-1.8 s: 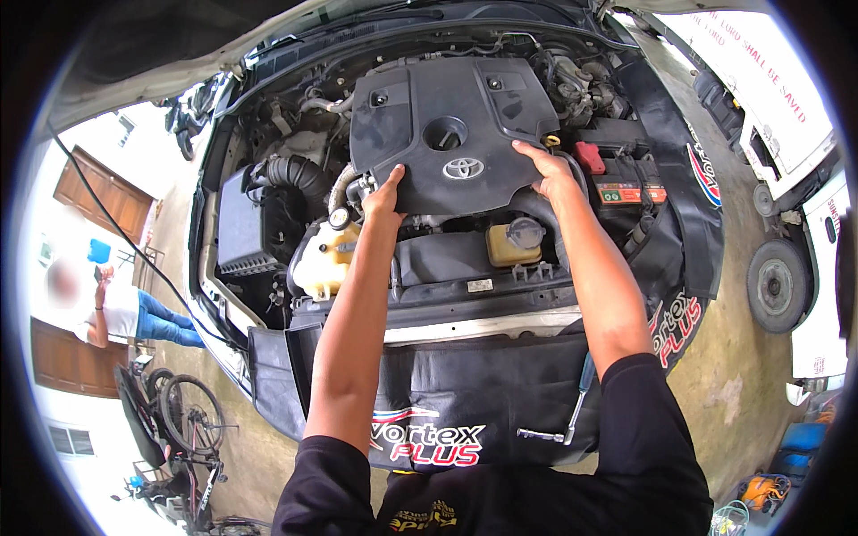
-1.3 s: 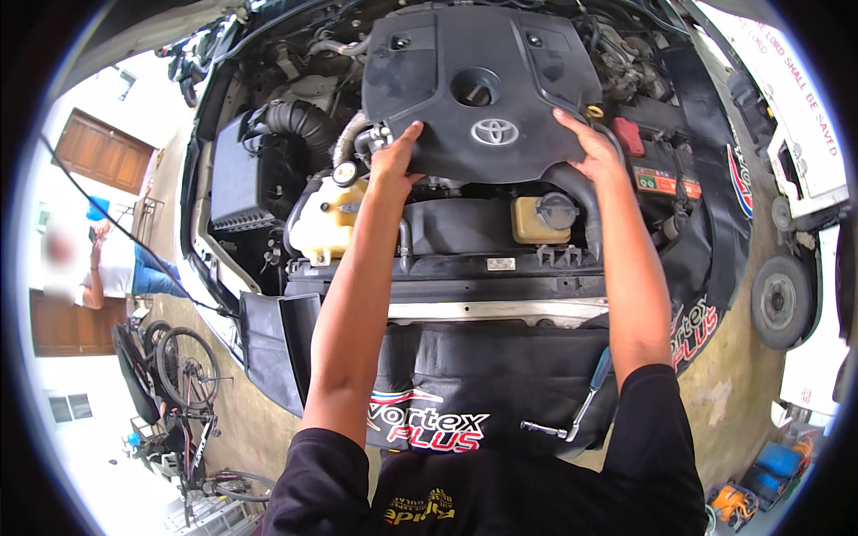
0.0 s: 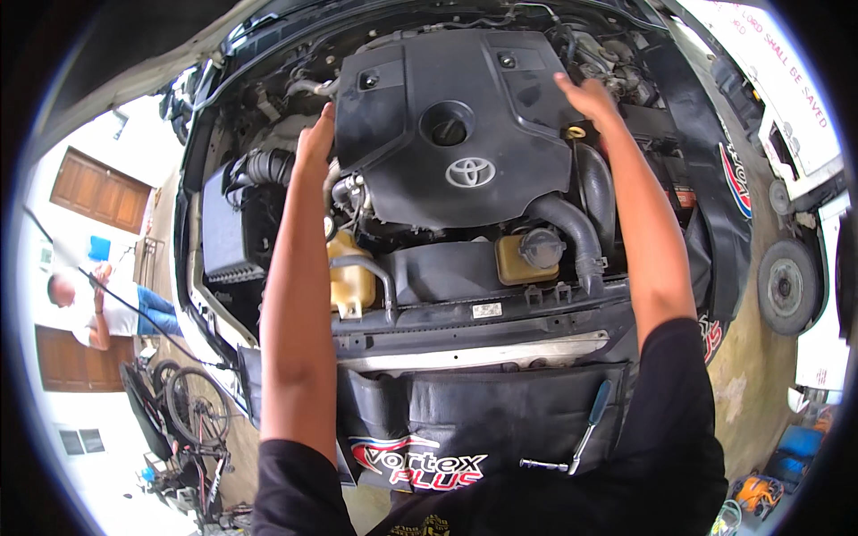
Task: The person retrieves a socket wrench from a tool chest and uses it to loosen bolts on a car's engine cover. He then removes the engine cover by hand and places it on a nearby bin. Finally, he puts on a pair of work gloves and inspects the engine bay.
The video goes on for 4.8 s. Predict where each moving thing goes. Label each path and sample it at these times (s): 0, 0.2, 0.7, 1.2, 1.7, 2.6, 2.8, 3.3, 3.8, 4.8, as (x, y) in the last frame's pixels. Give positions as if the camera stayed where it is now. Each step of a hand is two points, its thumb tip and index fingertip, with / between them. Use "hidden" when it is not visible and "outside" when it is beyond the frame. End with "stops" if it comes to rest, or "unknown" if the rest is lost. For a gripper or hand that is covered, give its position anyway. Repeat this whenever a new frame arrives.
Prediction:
dark grey Toyota engine cover: (452, 123) (449, 128) (456, 131) (456, 129) (451, 128) (456, 127) (450, 130) (437, 132) (399, 160) (460, 113)
left hand: (340, 106)/(337, 131) (364, 112)/(349, 138) (362, 117)/(354, 139) (388, 180)/(383, 206) (413, 177)/(418, 183) (382, 175)/(410, 165) (390, 176)/(410, 170) (430, 197)/(412, 204) (417, 186)/(422, 207) (403, 184)/(399, 176)
right hand: (560, 78)/(586, 91) (547, 74)/(571, 93) (554, 76)/(582, 89) (544, 147)/(557, 164) (488, 177)/(482, 200) (478, 176)/(468, 180) (468, 200)/(462, 204) (349, 169)/(341, 158) (346, 170)/(359, 159) (557, 88)/(588, 99)

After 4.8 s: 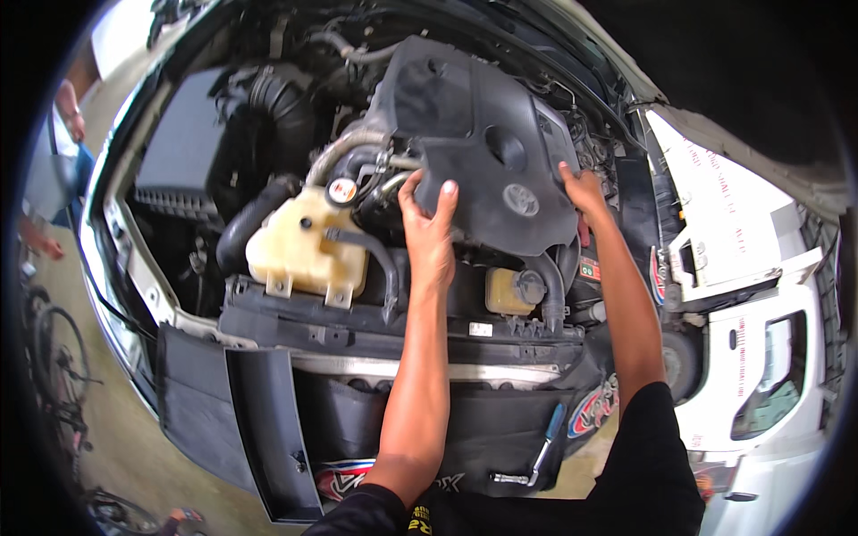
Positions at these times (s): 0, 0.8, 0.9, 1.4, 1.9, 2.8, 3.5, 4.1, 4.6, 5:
dark grey Toyota engine cover: (489, 145) (554, 113) (621, 110) (789, 324) (699, 463) outside outside outside outside outside
left hand: (449, 185)/(426, 173) (543, 58)/(519, 45) (662, 18)/(645, 13) unknown
right hand: (561, 161)/(574, 179) (627, 144)/(609, 145) (699, 142)/(689, 139) (785, 310)/(785, 290) (720, 532)/(720, 519) outside outside outside outside unknown

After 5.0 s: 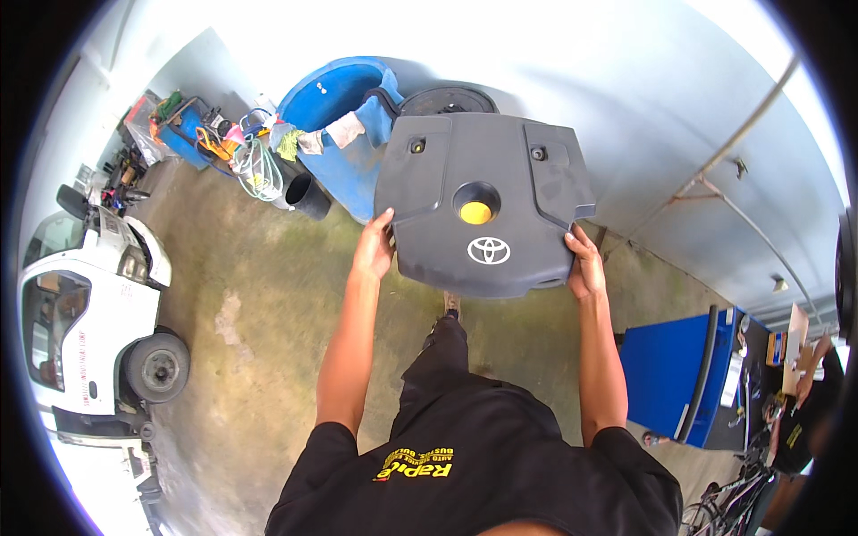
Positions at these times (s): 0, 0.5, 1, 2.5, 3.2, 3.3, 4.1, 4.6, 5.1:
dark grey Toyota engine cover: (480, 198) (456, 110) (448, 61) (453, 114) (453, 114) (453, 114) hidden hidden hidden
black work glove: hidden hidden (460, 135) (496, 136) (510, 353) (497, 390) outside outside outside
black work glove with red cuff: hidden hidden hidden (499, 112) (529, 342) (519, 376) outside hidden hidden
left hand: (389, 209)/(394, 205) (385, 118)/(397, 118) (482, 138)/(480, 125) (490, 117)/(493, 104) (522, 351)/(522, 358) (509, 387)/(508, 397) outside outside outside
right hand: (567, 235)/(561, 219) (514, 114)/(514, 115) (508, 59)/(507, 62) (485, 151)/(502, 129) (490, 361)/(500, 378) (481, 384)/(490, 401) outside outside outside

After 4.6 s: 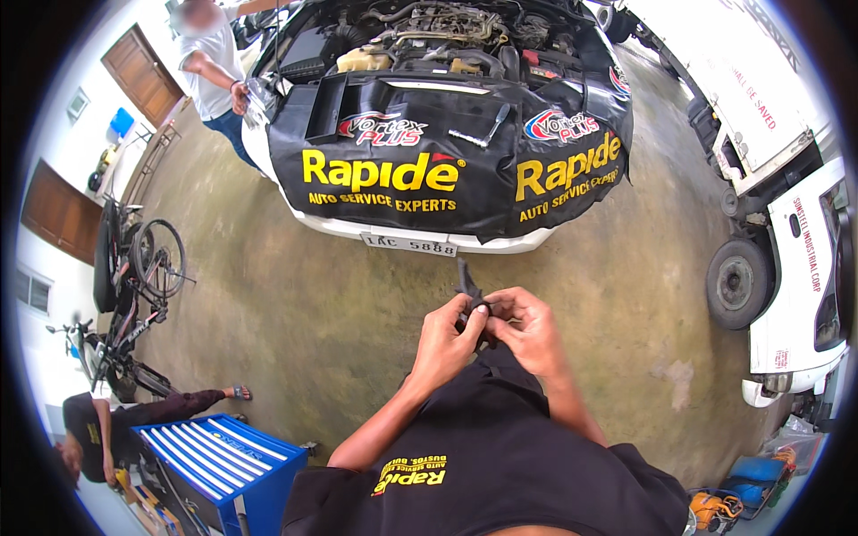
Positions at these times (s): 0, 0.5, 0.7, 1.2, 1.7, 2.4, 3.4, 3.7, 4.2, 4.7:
black work glove: (472, 306) (581, 241) (623, 219) (663, 175) (679, 124) (633, 77) (627, 63) (621, 66) (604, 80) (609, 76)
left hand: (482, 309)/(473, 317) (579, 228)/(577, 227) (625, 211)/(623, 209) (671, 196)/(667, 190) (690, 151)/(684, 145) (659, 111)/(656, 104) (632, 99)/(628, 92) (641, 99)/(639, 96) (631, 98)/(626, 97) (628, 93)/(628, 88)
right hand: (492, 316)/(493, 302) (593, 241)/(590, 236) (630, 231)/(627, 227) (659, 187)/(652, 186) (675, 136)/(672, 133) (634, 72)/(627, 67) (637, 45)/(625, 29) (612, 55)/(605, 51) (596, 86)/(589, 72) (593, 78)/(588, 70)

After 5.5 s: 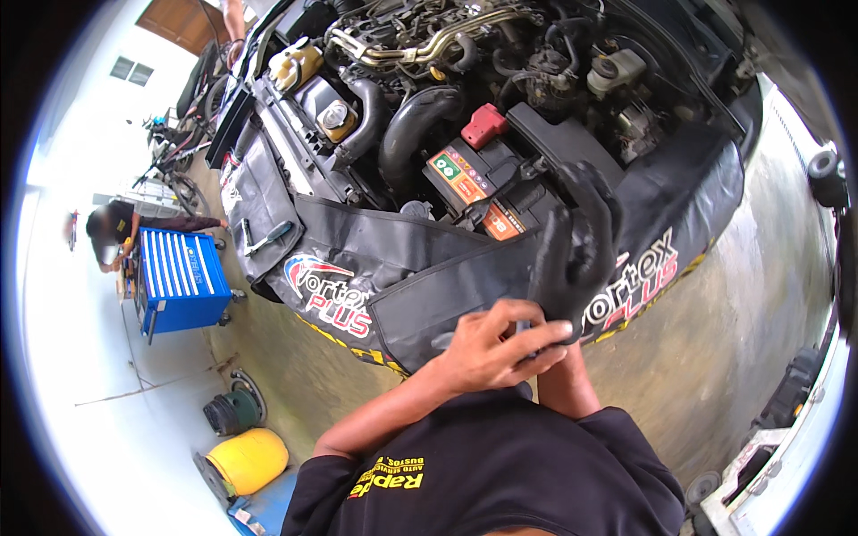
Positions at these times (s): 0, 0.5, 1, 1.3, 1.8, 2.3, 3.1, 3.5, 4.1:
black work glove: (574, 261) (589, 230) (575, 233) (566, 259) (531, 351) hidden hidden hidden hidden
black work glove with red cuff: hidden hidden hidden hidden hidden (386, 353) (404, 390) (388, 391) (356, 333)
left hand: (544, 337)/(555, 331) (562, 327)/(559, 308) (527, 323)/(553, 312) (521, 340)/(524, 330) (479, 408)/(475, 408) (353, 312)/(367, 273) (386, 377)/(398, 372) (379, 374)/(374, 359) (341, 337)/(351, 337)
right hand: (568, 208)/(574, 171) (564, 195)/(573, 161) (560, 183)/(574, 148) (569, 195)/(593, 158) (583, 299)/(636, 259) (422, 362)/(435, 317) (394, 381)/(410, 373) (398, 393)/(395, 377) (355, 374)/(341, 356)

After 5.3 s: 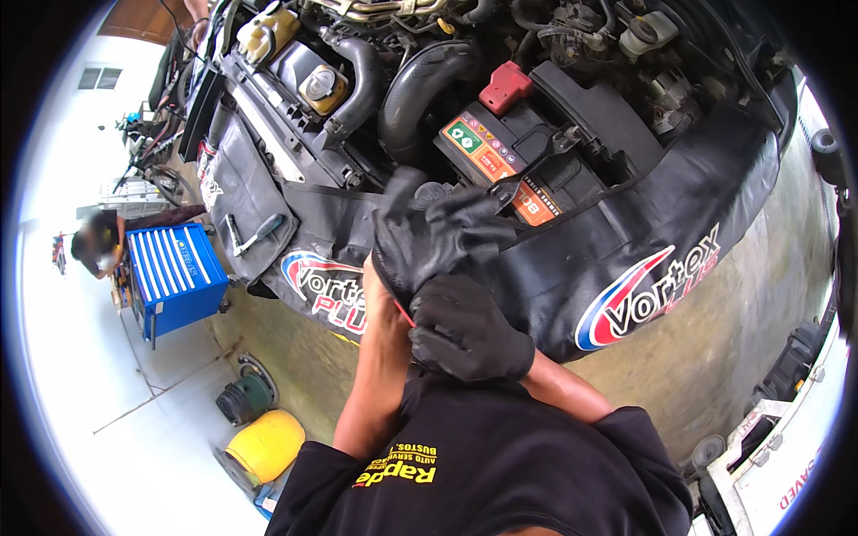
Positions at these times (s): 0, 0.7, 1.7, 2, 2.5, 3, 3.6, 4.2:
black work glove with red cuff: (429, 234) (398, 233) (473, 198) (485, 213) (456, 273) (401, 278) (374, 292) (370, 301)
left hand: (398, 242)/(415, 224) (377, 264)/(400, 242) (503, 158)/(428, 114) (563, 215)/(527, 148) (534, 269)/(527, 216) (418, 200)/(445, 162) (328, 222)/(398, 186) (362, 238)/(363, 203)
right hand: (421, 334)/(428, 326) (416, 342)/(429, 331) (474, 290)/(479, 279) (489, 282)/(488, 269) (468, 340)/(462, 315) (382, 375)/(375, 363) (385, 367)/(394, 356) (377, 377)/(397, 369)

